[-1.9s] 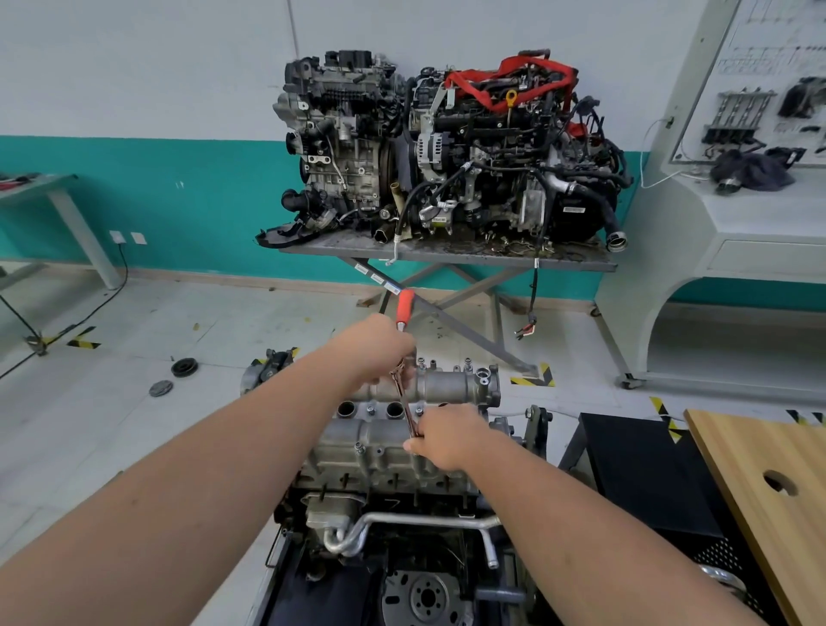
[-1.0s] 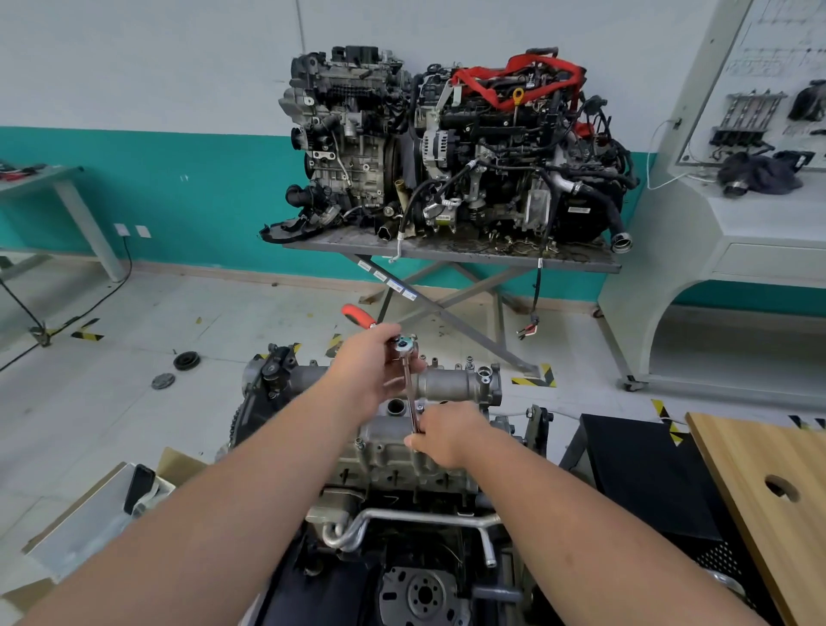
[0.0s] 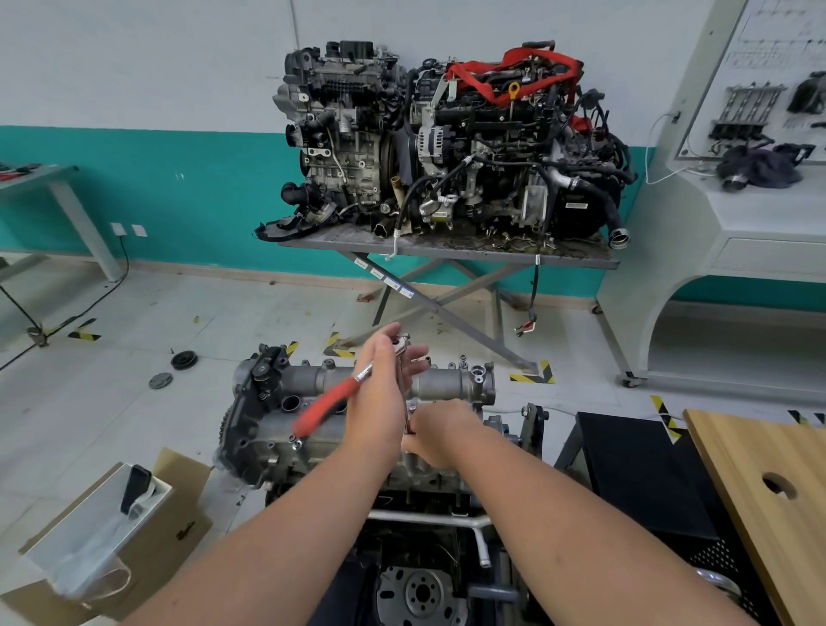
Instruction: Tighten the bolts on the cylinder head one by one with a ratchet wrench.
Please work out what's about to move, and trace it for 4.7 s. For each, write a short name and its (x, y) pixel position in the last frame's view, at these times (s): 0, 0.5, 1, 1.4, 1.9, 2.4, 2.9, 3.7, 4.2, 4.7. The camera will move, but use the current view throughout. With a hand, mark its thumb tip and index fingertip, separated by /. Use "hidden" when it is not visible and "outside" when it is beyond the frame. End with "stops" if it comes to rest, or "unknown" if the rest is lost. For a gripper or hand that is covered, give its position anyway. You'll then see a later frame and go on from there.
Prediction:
red-handled ratchet wrench with extension: (368, 370) (410, 326) (429, 346) (442, 353) (363, 367) (397, 329) (434, 369) (388, 327) (437, 355) (391, 378)
left hand: (381, 333)/(409, 329) (404, 322)/(419, 340) (400, 303)/(431, 348) (441, 367)/(428, 361) (380, 325)/(416, 337) (411, 328)/(409, 358) (432, 361)/(409, 369) (403, 324)/(407, 350) (436, 355)/(411, 356) (410, 339)/(423, 334)
right hand: (405, 436)/(421, 450) (399, 439)/(428, 440) (398, 438)/(425, 441) (399, 437)/(425, 441) (400, 438)/(425, 447) (400, 439)/(425, 446) (402, 435)/(417, 435) (401, 437)/(424, 445) (397, 436)/(419, 430) (397, 434)/(412, 432)

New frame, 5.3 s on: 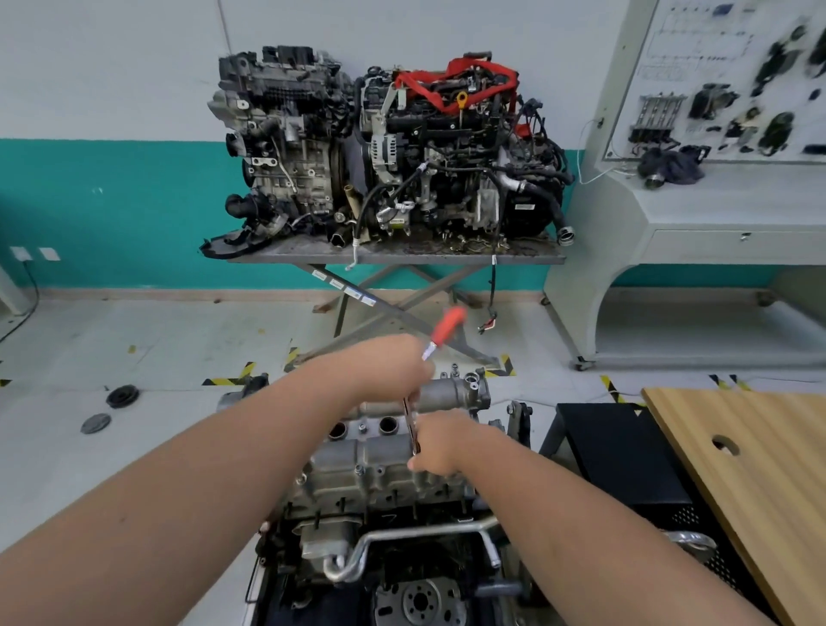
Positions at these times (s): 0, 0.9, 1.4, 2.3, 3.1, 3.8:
red-handled ratchet wrench with extension: (427, 354) (365, 367) (446, 358) (396, 347) (392, 400) (446, 351)
left hand: (426, 362)/(418, 381) (393, 351)/(408, 364) (453, 360)/(432, 380) (412, 349)/(419, 362) (418, 359)/(433, 369) (441, 350)/(428, 369)
right hand: (411, 463)/(428, 471) (408, 460)/(420, 481) (405, 456)/(422, 475) (418, 443)/(427, 454) (414, 446)/(418, 447) (415, 448)/(425, 449)

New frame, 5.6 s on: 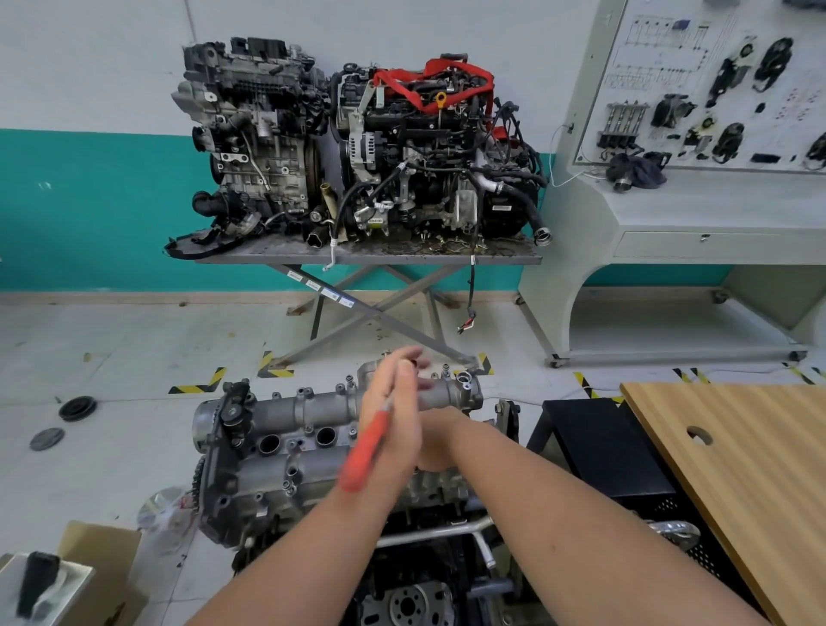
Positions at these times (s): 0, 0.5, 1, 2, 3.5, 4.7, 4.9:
red-handled ratchet wrench with extension: (386, 408) (403, 345) (448, 371) (392, 348) (398, 353) (362, 335) (339, 343)
left hand: (399, 353)/(426, 350) (420, 348)/(425, 370) (441, 370)/(417, 380) (408, 357)/(414, 369) (414, 333)/(413, 369) (371, 318)/(369, 341) (344, 327)/(349, 350)

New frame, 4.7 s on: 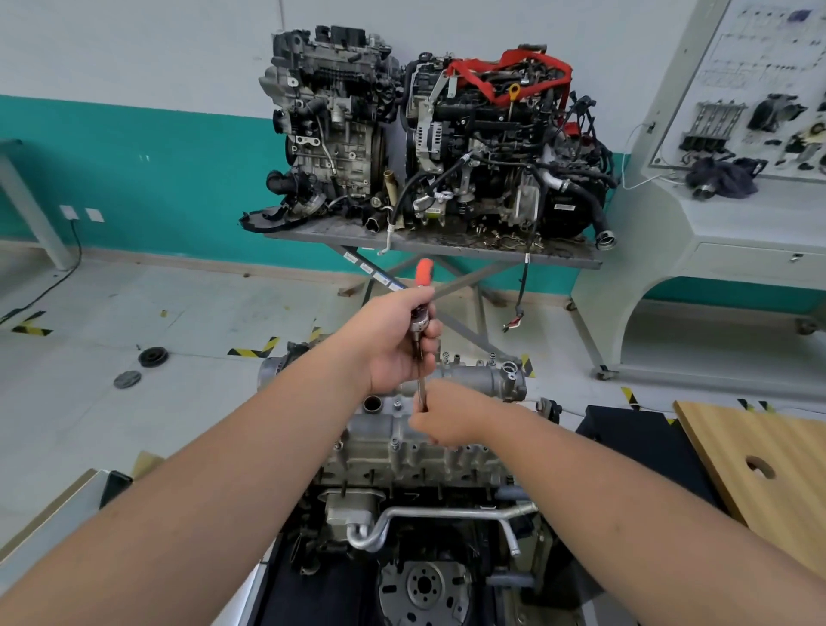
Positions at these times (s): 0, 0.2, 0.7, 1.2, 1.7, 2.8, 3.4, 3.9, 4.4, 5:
red-handled ratchet wrench with extension: (421, 310) (398, 316) (399, 325) (404, 326) (423, 360) (370, 337) (375, 330) (381, 327) (415, 326) (375, 364)
left hand: (432, 294)/(429, 314) (406, 300)/(409, 321) (406, 308)/(412, 333) (415, 332)/(410, 355) (415, 352)/(398, 348) (397, 337)/(409, 334) (392, 339)/(390, 330) (392, 335)/(389, 328) (421, 344)/(417, 354) (399, 321)/(422, 333)
right hand: (415, 421)/(424, 434) (388, 423)/(401, 447) (389, 425)/(402, 451) (390, 428)/(409, 453) (389, 425)/(403, 447) (386, 423)/(406, 441) (386, 421)/(406, 444) (385, 421)/(406, 445) (380, 425)/(399, 438) (390, 419)/(394, 429)

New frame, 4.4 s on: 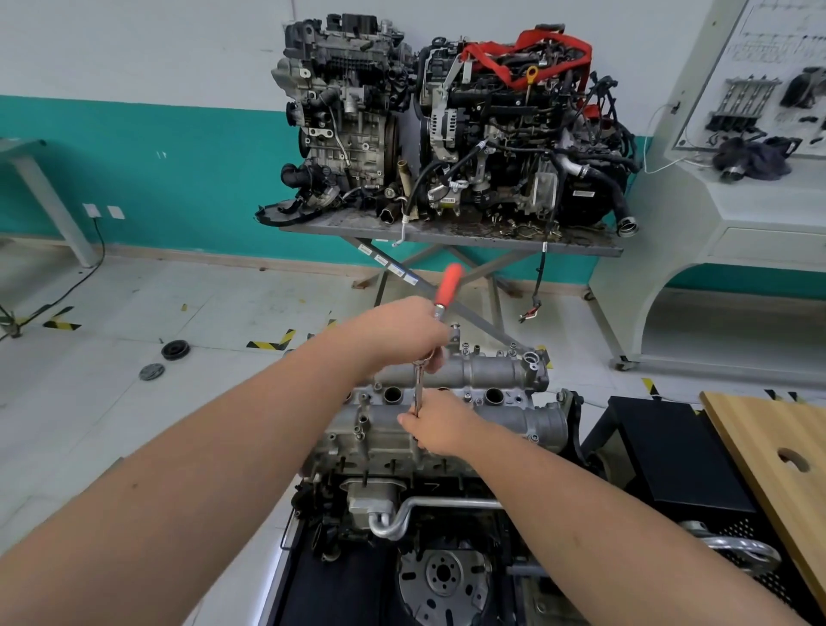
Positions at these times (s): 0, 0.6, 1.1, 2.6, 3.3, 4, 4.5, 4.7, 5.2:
red-handled ratchet wrench with extension: (436, 316) (397, 355) (431, 329) (393, 329) (378, 356) (456, 338) (356, 350) (374, 326) (434, 356)
left hand: (444, 334)/(439, 345) (422, 311)/(445, 323) (445, 331)/(444, 349) (424, 426)/(423, 431) (421, 408)/(426, 423) (422, 406)/(424, 429) (423, 401)/(423, 408) (429, 403)/(426, 436) (415, 414)/(419, 429)
right hand: (402, 415)/(421, 428) (412, 409)/(415, 420) (424, 417)/(419, 425) (384, 331)/(381, 343) (393, 344)/(381, 323) (421, 311)/(409, 306) (350, 335)/(377, 342) (375, 325)/(382, 350) (392, 336)/(375, 322)

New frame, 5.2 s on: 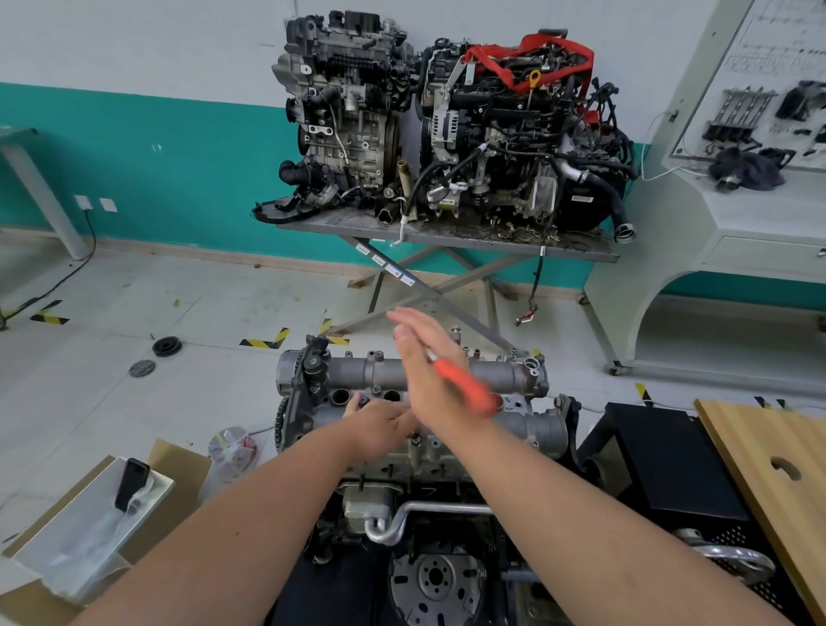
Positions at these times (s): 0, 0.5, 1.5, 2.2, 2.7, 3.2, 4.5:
red-handled ratchet wrench with extension: (436, 360) (370, 350) (430, 362) (383, 322) (452, 345) (381, 365) (385, 376)
left hand: (414, 418)/(418, 433) (416, 407)/(420, 419) (417, 407)/(419, 436) (425, 406)/(423, 439) (421, 405)/(422, 437) (420, 414)/(419, 421) (408, 415)/(413, 406)
right hand: (395, 340)/(378, 325) (367, 348)/(378, 318) (407, 331)/(397, 307) (392, 324)/(400, 340) (410, 317)/(401, 296) (390, 359)/(387, 328) (400, 355)/(388, 329)

